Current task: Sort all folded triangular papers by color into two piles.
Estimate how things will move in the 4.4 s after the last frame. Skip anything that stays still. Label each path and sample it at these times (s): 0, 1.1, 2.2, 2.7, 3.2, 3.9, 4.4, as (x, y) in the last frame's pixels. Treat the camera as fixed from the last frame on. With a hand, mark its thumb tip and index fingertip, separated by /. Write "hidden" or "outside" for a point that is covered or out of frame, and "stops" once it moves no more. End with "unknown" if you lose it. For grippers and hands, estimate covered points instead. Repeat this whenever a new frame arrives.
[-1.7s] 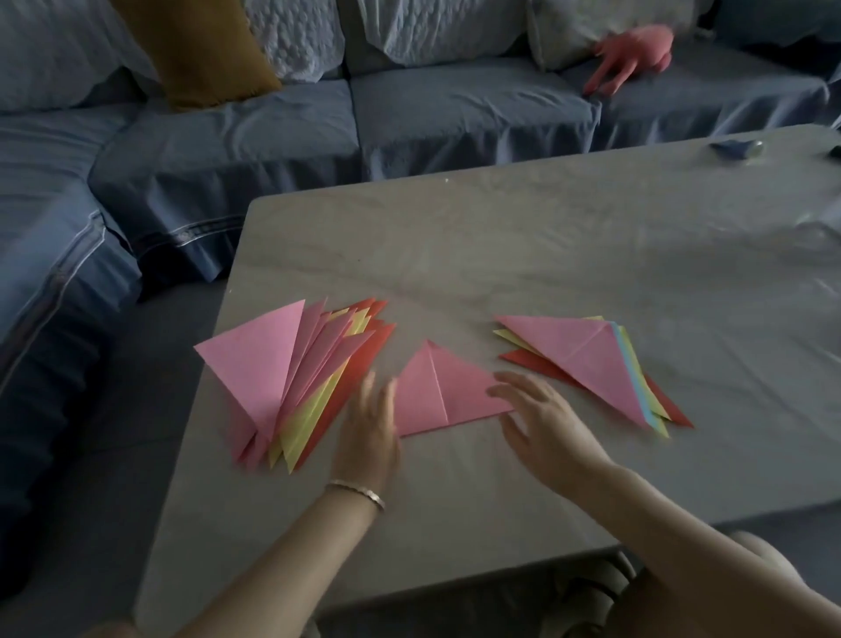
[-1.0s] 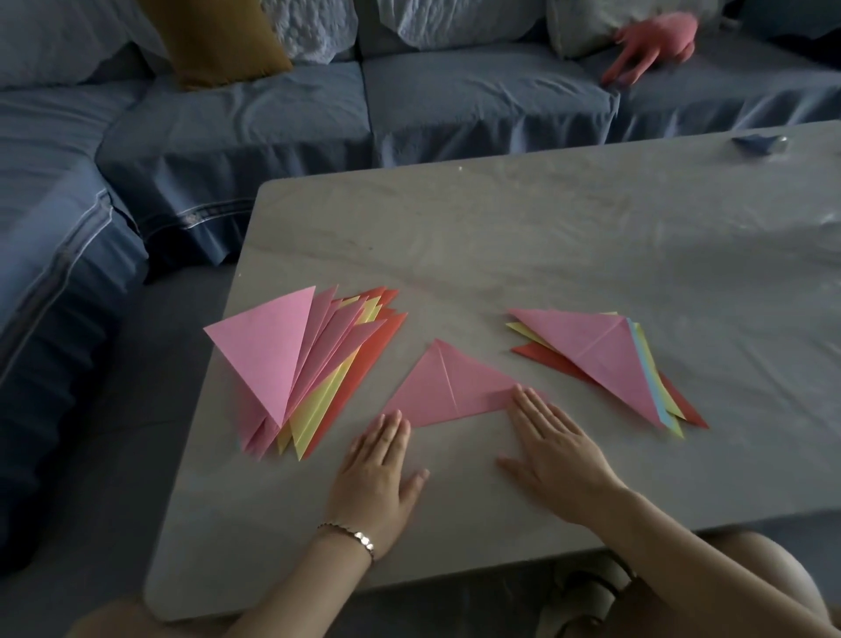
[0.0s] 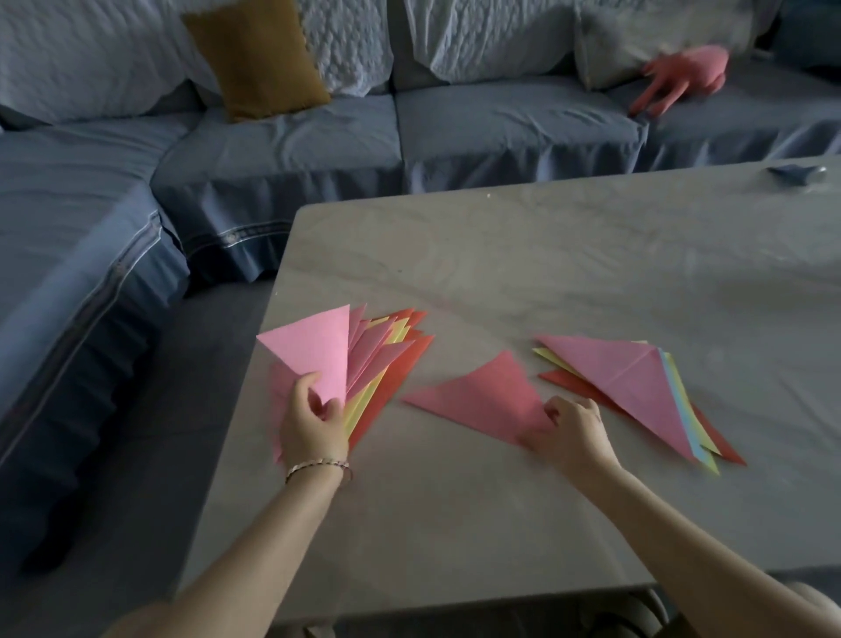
pink paper triangle: (489, 400) (665, 356) stops
pink paper triangle: (315, 350) (522, 404) (522, 404) (499, 418) (603, 346) (639, 371) (639, 371)
pink paper triangle: hidden (318, 360) (318, 360) (318, 360) (321, 350) (467, 403) (461, 403)
left hand: (328, 397)/(318, 375) (477, 450)/(465, 442) (522, 494)/(504, 428) (355, 429)/(343, 399) (319, 411)/(303, 383) (405, 452)/(419, 421) (462, 486)/(444, 417)
right hand: (521, 435)/(539, 430) (491, 463)/(486, 446) (575, 452)/(591, 401) (525, 434)/(539, 376) (610, 377)/(629, 361) (490, 469)/(483, 434) (491, 453)/(507, 415)

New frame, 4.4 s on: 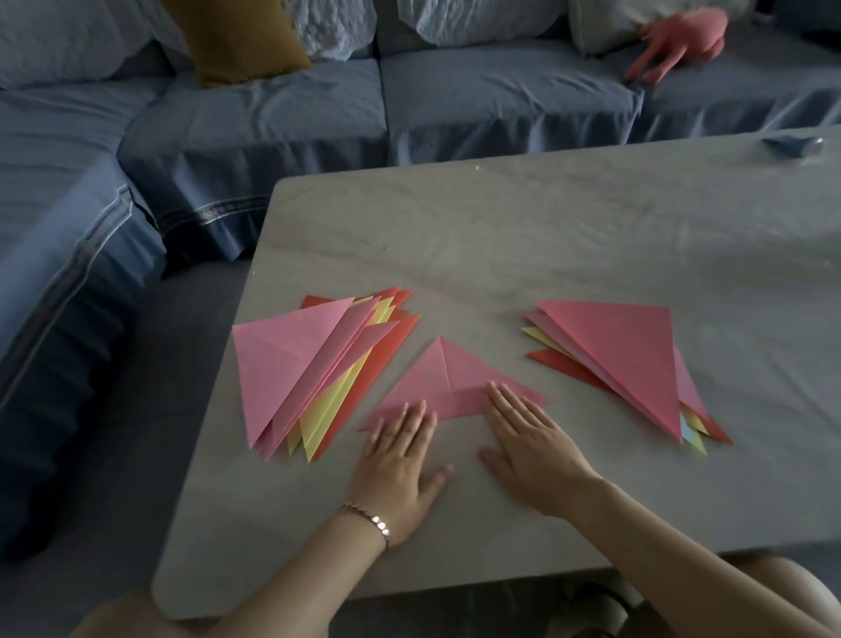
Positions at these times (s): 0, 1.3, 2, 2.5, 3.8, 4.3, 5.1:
pink paper triangle: (447, 385) (616, 308) (632, 343) (632, 343) hidden hidden hidden
pink paper triangle: (279, 355) (403, 300) (457, 373) (457, 373) (619, 298) (630, 335) (630, 335)
pink paper triangle: hidden (300, 351) (300, 351) (300, 351) (300, 351) (352, 334) (479, 414)
left hand: (446, 472)/(430, 400) (349, 363)/(343, 355) (417, 434)/(440, 404) (437, 470)/(407, 398) (301, 413)/(256, 375) (337, 391)/(333, 373) (473, 484)/(449, 419)
right hand: (477, 436)/(495, 396) (634, 348)/(640, 327) (461, 428)/(456, 400) (508, 424)/(513, 371) (627, 320)/(630, 331) (569, 374)/(582, 338) (477, 462)/(489, 442)

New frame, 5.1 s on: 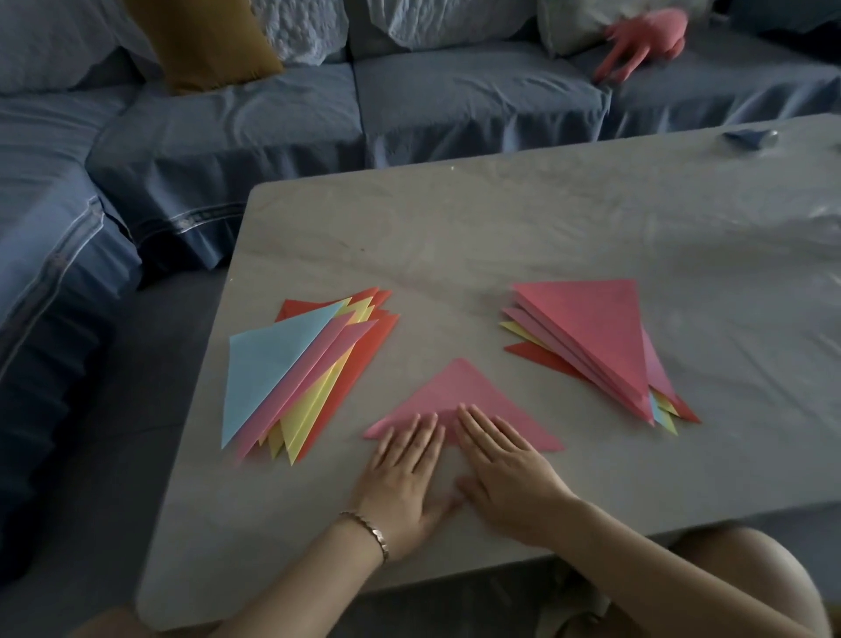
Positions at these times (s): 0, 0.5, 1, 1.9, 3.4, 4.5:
pink paper triangle: (460, 403) (460, 403) (454, 412) (602, 329) (602, 329) hidden
light blue paper triangle: (265, 360) (265, 360) (265, 360) (445, 376) (422, 381) (597, 327)
pink paper triangle: (294, 379) (294, 379) (294, 379) (294, 379) (294, 379) (459, 392)
left hand: (456, 478)/(431, 415) (409, 493)/(377, 413) (296, 403)/(239, 376) (382, 425)/(404, 396) (311, 391)/(284, 356) (381, 435)/(422, 385)
right hand: (459, 456)/(473, 436) (531, 484)/(551, 442) (480, 446)/(521, 394) (526, 372)/(513, 334) (455, 388)/(475, 347) (575, 383)/(567, 350)

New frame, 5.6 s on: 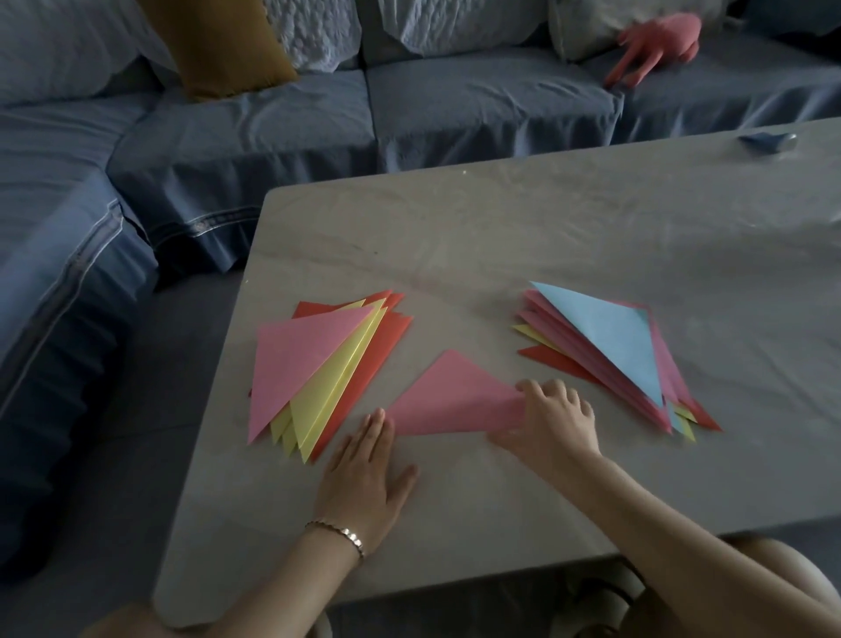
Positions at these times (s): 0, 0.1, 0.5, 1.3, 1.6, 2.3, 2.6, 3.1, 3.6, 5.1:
pink paper triangle: (455, 400) (453, 402) (454, 395) (622, 331) (622, 331) (622, 331) (622, 331) (622, 331) (622, 331) hidden
pink paper triangle: (290, 357) (290, 357) (290, 357) (453, 384) (446, 395) (446, 395) (446, 395) (444, 387) (445, 385) (622, 337)
yellow paper triangle: hidden hidden hidden (319, 359) (319, 359) (319, 359) (319, 359) (322, 358) (338, 363) (445, 393)
left hand: (415, 477)/(389, 402) (423, 460)/(391, 403) (301, 395)/(268, 363) (390, 440)/(418, 404) (429, 447)/(429, 412) (405, 470)/(369, 434) (342, 446)/(333, 472) (327, 408)/(314, 386) (321, 421)/(313, 392) (437, 473)/(440, 443)
right hand: (491, 424)/(514, 385) (482, 430)/(510, 381) (515, 408)/(505, 405) (533, 409)/(521, 375) (446, 450)/(461, 435) (534, 455)/(539, 391) (502, 405)/(505, 378) (468, 423)/(487, 385) (489, 422)/(508, 381) (487, 439)/(506, 436)

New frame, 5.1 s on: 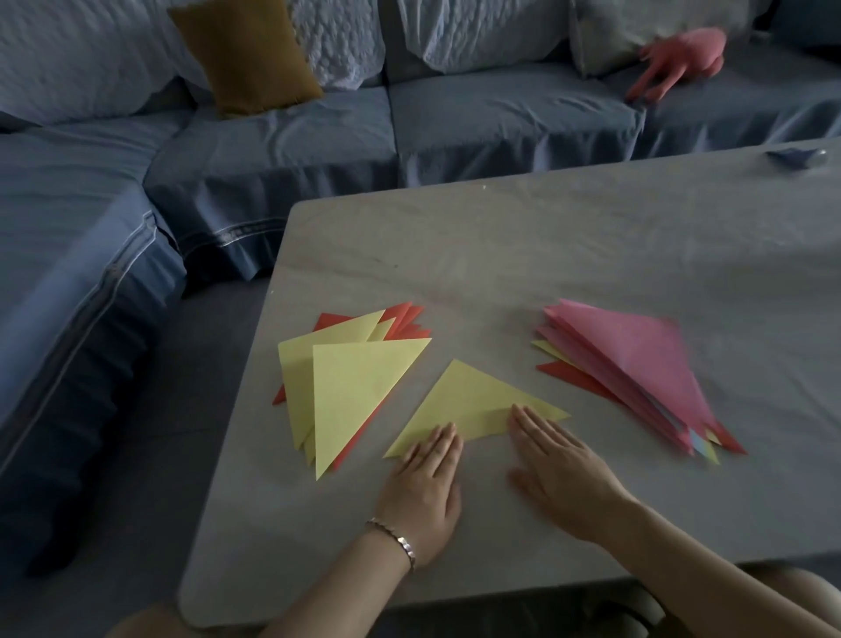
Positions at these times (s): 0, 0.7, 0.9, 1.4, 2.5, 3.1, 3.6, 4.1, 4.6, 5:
yellow paper triangle: (465, 404) (465, 404) (457, 407) (634, 319) (664, 354) stops
yellow paper triangle: (353, 385) (353, 385) (353, 385) (418, 380) (467, 416) (467, 416) (460, 415) (628, 321) (636, 353) (636, 353)
yellow paper triangle: (298, 367) (298, 367) (298, 367) (298, 367) (298, 367) (298, 367) (298, 367) (344, 351) (470, 399) (468, 411)
left hand: (455, 487)/(457, 457) (352, 468)/(344, 428) (343, 434)/(313, 392) (375, 417)/(388, 380) (448, 474)/(438, 455) (402, 479)/(374, 455) (328, 415)/(307, 388) (330, 413)/(341, 373) (421, 452)/(444, 453) (426, 466)/(441, 447)
right hand: (505, 454)/(524, 452) (504, 415)/(521, 371) (492, 421)/(514, 387) (634, 361)/(660, 346) (493, 479)/(515, 452) (546, 478)/(580, 467) (492, 442)/(522, 396) (644, 349)/(666, 337) (523, 433)/(502, 400) (451, 467)/(463, 449)

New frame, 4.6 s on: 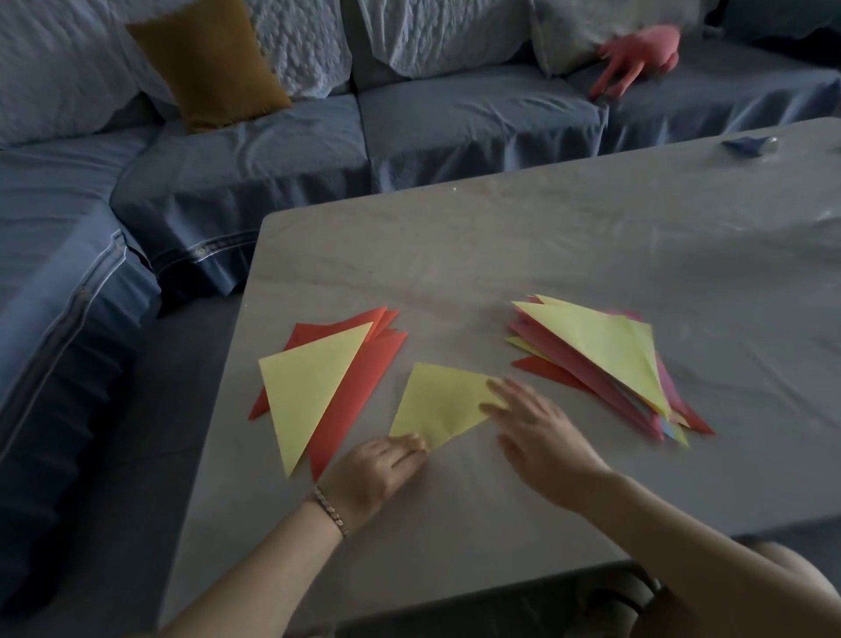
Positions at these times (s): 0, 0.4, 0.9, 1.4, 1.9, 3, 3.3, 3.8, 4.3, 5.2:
yellow paper triangle: (440, 400) (442, 412) (442, 412) (442, 412) (442, 404) (607, 340) (607, 340) (607, 340) (607, 340) hidden
yellow paper triangle: (305, 383) (305, 383) (305, 383) (305, 383) (308, 366) (439, 414) (439, 414) (439, 414) (430, 413) (606, 341)
red paper triangle: (356, 389) (356, 389) (356, 389) (356, 389) (356, 389) (356, 389) (356, 389) (356, 389) (334, 378) (448, 403)
left hand: (400, 456)/(424, 456) (406, 470)/(421, 449) (389, 495)/(366, 460) (332, 432)/(324, 407) (287, 424)/(287, 407) (428, 502)/(430, 471) (408, 488)/(411, 432) (350, 486)/(350, 494) (333, 442)/(317, 403) (375, 442)/(405, 414)
right hand: (499, 429)/(478, 399) (431, 468)/(444, 450) (510, 474)/(533, 433) (505, 432)/(523, 430) (481, 441)/(503, 406) (442, 471)/(456, 466) (499, 477)/(519, 428) (528, 445)/(526, 433) (476, 446)/(489, 402) (547, 400)/(530, 373)

